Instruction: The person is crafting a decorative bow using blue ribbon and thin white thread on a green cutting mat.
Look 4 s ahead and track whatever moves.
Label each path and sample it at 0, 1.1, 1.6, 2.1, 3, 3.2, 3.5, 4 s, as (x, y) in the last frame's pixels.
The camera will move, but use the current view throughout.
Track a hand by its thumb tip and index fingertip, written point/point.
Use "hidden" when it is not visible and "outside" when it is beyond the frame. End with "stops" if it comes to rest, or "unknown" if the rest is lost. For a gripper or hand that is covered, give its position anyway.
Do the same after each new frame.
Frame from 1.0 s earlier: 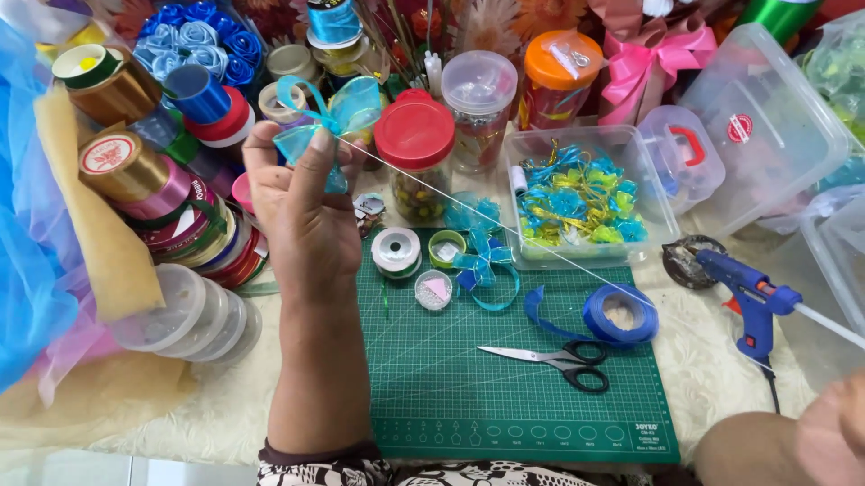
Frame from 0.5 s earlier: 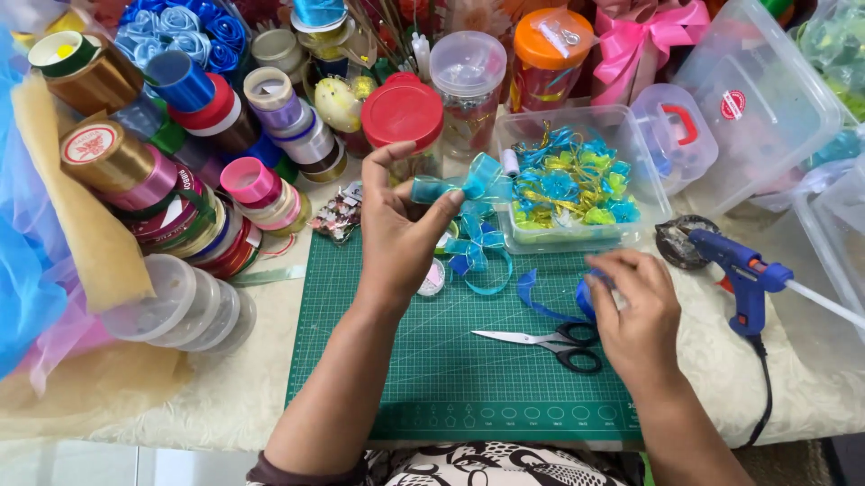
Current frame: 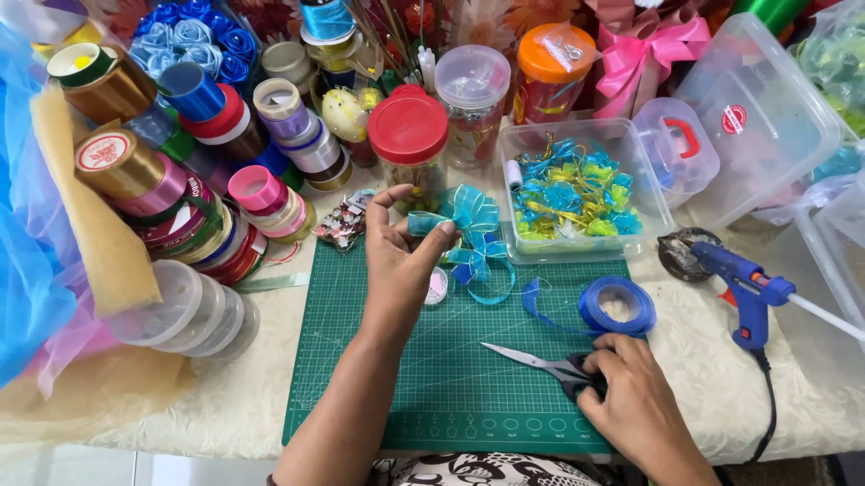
sheer turquoise ribbon bow: (450, 223) (476, 264) (482, 271) (481, 272) (514, 350) (517, 360) (513, 354) (526, 341)
black-handled scissors: (556, 367) (553, 333) (557, 334) (555, 336) (540, 356) stops
left hand: (447, 225)/(410, 193) (473, 271)/(449, 235) (478, 278)/(466, 243) (478, 281)/(466, 243) (512, 354)/(486, 289) (512, 366)/(496, 307) (510, 354)/(490, 296) (486, 223)/(471, 216)
right hand: (590, 390)/(589, 368) (577, 379)/(601, 373) (581, 376)/(606, 374) (581, 376)/(606, 378) (535, 383)/(544, 317) (525, 368)/(523, 367) (522, 362)/(522, 353) (546, 347)/(550, 317)

